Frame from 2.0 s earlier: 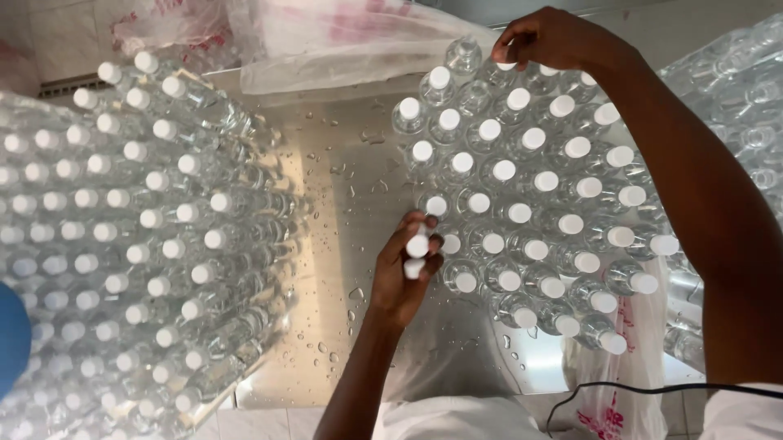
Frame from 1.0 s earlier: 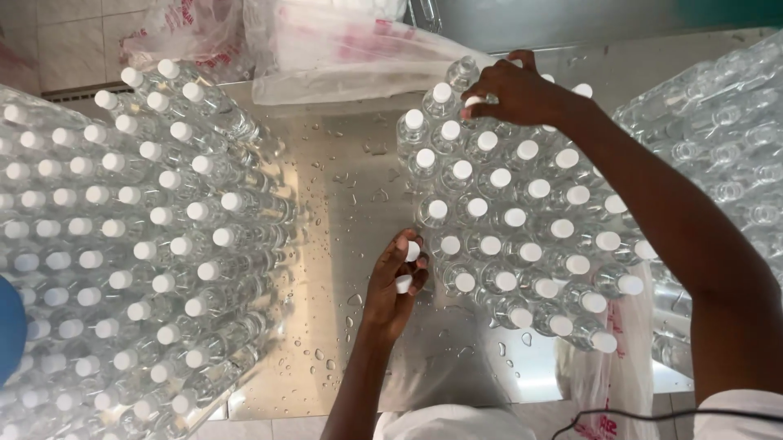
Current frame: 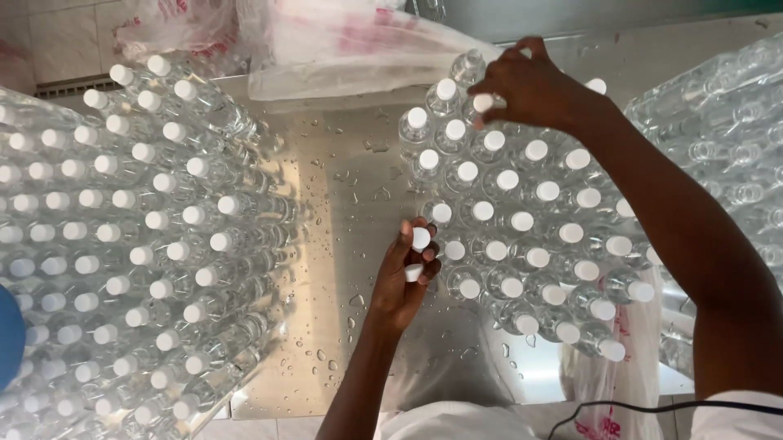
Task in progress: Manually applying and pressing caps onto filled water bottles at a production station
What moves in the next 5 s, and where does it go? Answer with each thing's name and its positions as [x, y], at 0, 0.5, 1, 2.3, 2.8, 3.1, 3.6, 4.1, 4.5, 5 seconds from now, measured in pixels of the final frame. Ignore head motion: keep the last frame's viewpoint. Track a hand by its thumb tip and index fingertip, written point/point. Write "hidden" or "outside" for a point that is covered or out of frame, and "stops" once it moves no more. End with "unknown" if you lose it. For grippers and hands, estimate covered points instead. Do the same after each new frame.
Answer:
handful of white bottle caps: [417, 254] [415, 255] [414, 252] [84, 375] hidden hidden hidden hidden hidden hidden
clear water bottle with white cap: [415, 132] [415, 132] [415, 132] [415, 132] [415, 132] [415, 132] [395, 165] [311, 398] [370, 393] [374, 408]
left hand: [404, 225]/[422, 225] [406, 228]/[422, 228] [403, 225]/[420, 223] [29, 361]/[67, 347] [4, 200]/[28, 203] unknown
right hand: [478, 127]/[469, 95] [483, 114]/[485, 93] [478, 111]/[476, 107] unknown

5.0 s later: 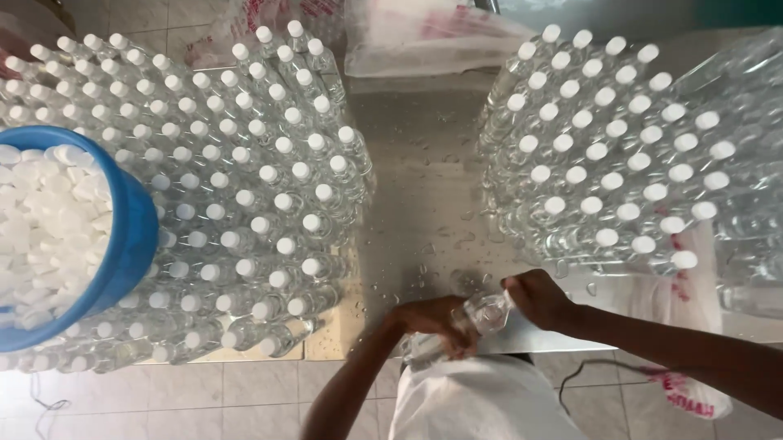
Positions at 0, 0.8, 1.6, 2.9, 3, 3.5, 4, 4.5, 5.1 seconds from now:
clear water bottle with white cap: [465, 324] [382, 127] hidden hidden hidden hidden hidden hidden hidden
clear water bottle with white cap: [499, 130] [499, 130] [495, 136] [453, 274] [452, 273] [416, 124] [379, 87] [345, 52] [345, 52]
clear water bottle with white cap: [508, 81] [508, 81] [508, 81] [508, 81] [508, 81] [508, 81] [508, 81] [501, 81] [417, 267]
left hand: [470, 351]/[487, 314] [432, 239]/[402, 203] [458, 228]/[448, 207] [448, 297]/[463, 254] [444, 287]/[465, 250] [448, 171]/[393, 132] [439, 251]/[421, 229] [423, 247]/[412, 225] [435, 302]/[436, 253]
right hand: [507, 282]/[524, 307] [369, 101]/[379, 88] [494, 122]/[508, 102] [489, 251]/[506, 280] [492, 255]/[508, 276] [403, 112]/[416, 101] unknown

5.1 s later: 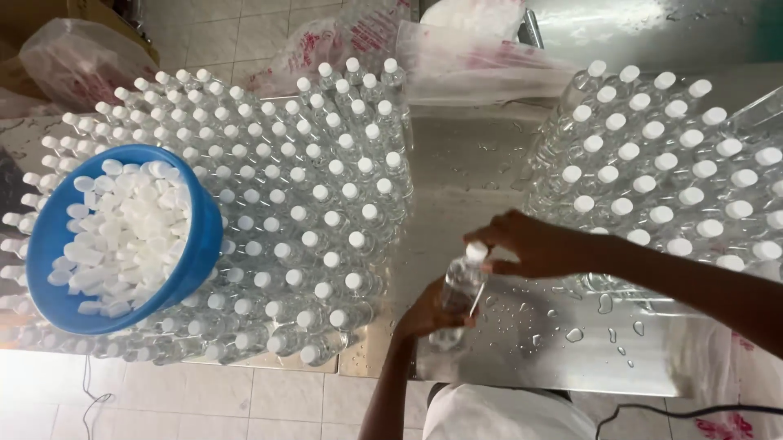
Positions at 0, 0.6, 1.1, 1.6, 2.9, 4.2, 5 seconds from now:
clear water bottle with white cap: [459, 297] [485, 338] [483, 340] [447, 160] [406, 118] [406, 118] hidden
clear water bottle with white cap: [557, 139] [557, 139] [557, 139] [557, 139] [473, 249] [502, 346] [410, 161]
left hand: [475, 334]/[476, 285] [483, 371]/[510, 336] [470, 343]/[492, 312] [482, 262]/[447, 224] [483, 300]/[451, 232] [490, 369]/[511, 330] [482, 289]/[458, 257]
right hand: [489, 270]/[477, 250] [525, 326]/[522, 304] [516, 312]/[526, 341] [429, 141]/[438, 127] [500, 242]/[496, 217] [536, 303]/[558, 329] [395, 144]/[406, 130]

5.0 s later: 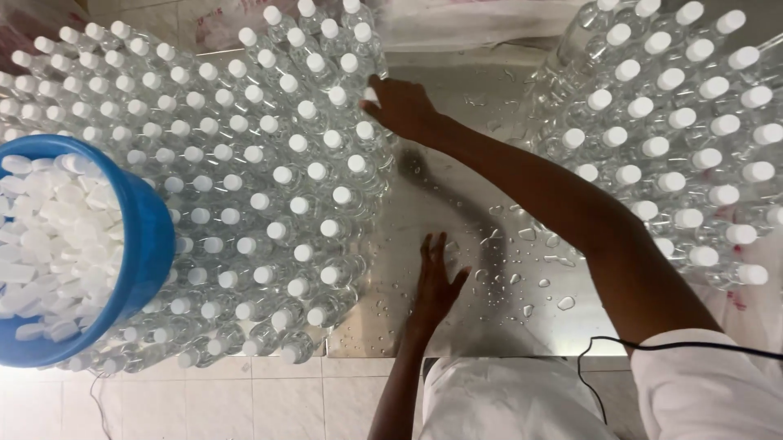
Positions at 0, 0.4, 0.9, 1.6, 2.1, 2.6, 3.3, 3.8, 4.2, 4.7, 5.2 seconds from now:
clear water bottle with white cap: [547, 163] [557, 164] [477, 259] [465, 339] [465, 353] [455, 361] [459, 319] [387, 249] [370, 233] stops
clear water bottle with white cap: [571, 228] [571, 228] [571, 228] [571, 228] [571, 228] [571, 228] [571, 228] [571, 228] [571, 228] [516, 257] [479, 321]
left hand: [469, 269]/[442, 234] [463, 278]/[446, 251] [496, 298]/[468, 227] [474, 361]/[476, 304] [472, 384]/[471, 326] [468, 388]/[470, 322] [462, 343]/[470, 300] [400, 254]/[395, 248] [416, 245]/[411, 227] [515, 292]/[490, 222] [474, 356]/[474, 300]
right hand: [364, 108]/[375, 89] [552, 142]/[577, 122] [498, 254]/[497, 220] [530, 294]/[545, 322] [508, 296]/[547, 335] [505, 323]/[519, 316] [503, 288]/[513, 307] [371, 236]/[379, 215] [547, 174]/[566, 154] [513, 258]/[513, 228] [512, 286]/[547, 320]

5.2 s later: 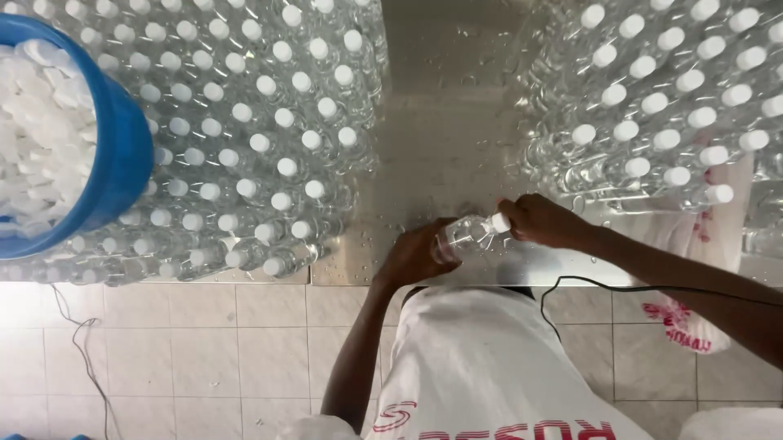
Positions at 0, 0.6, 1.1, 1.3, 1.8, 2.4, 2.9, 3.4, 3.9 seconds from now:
clear water bottle with white cap: [462, 238] [454, 262] [440, 273] [445, 291] [456, 240] [385, 202] [360, 158] stops
clear water bottle with white cap: [551, 154] [551, 154] [551, 154] [551, 154] [551, 154] [551, 154] [552, 159] [454, 221] [440, 241]
left hand: [457, 276]/[459, 225] [451, 291]/[450, 243] [446, 308]/[449, 258] [443, 332]/[460, 288] [447, 255]/[466, 222] [381, 213]/[373, 201] [451, 205]/[438, 184] [478, 263]/[472, 211] [448, 275]/[447, 228]
right hand: [495, 206]/[527, 239] [492, 227]/[523, 264] [491, 260]/[482, 240] [496, 285]/[496, 255] [494, 224]/[503, 239] [382, 191]/[379, 166] [556, 156]/[569, 136] [488, 209]/[481, 183] [491, 219]/[496, 229]

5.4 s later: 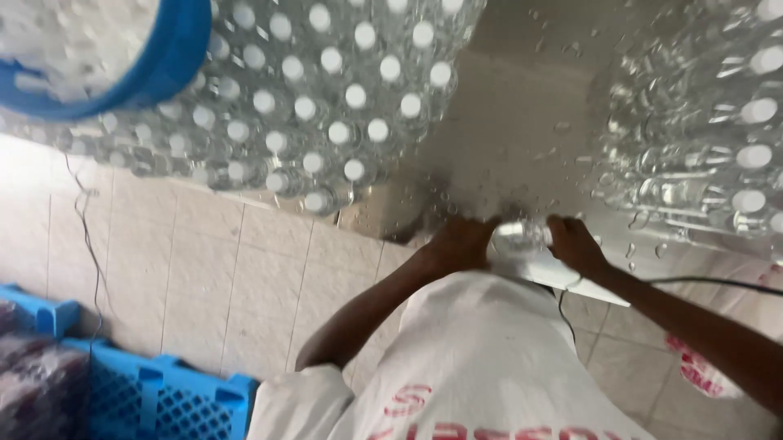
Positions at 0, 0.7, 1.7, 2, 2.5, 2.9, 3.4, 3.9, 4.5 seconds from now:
clear water bottle with white cap: [502, 237] [462, 85] [456, 73] [456, 73] hidden hidden hidden hidden hidden
clear water bottle with white cap: [707, 207] [707, 207] [572, 158] [526, 220] [496, 277] [475, 251] [367, 244] [352, 207] [351, 211]
clear water bottle with white cap: hidden hidden hidden hidden hidden hidden hidden [681, 209] [597, 187]
left hand: [487, 272]/[505, 225] [478, 134]/[473, 109] [551, 208]/[550, 131] [508, 250]/[526, 197] [471, 294]/[505, 270] [472, 280]/[477, 238] [390, 227]/[362, 213] [378, 212]/[330, 224] [560, 243]/[557, 172]
right hand: [543, 235]/[554, 248] [451, 63]/[464, 32] [586, 146]/[592, 118] [564, 193]/[579, 204] [546, 294]/[563, 259] [516, 222]/[528, 248] [378, 241]/[375, 214] [555, 171]/[559, 175] [613, 193]/[634, 176]

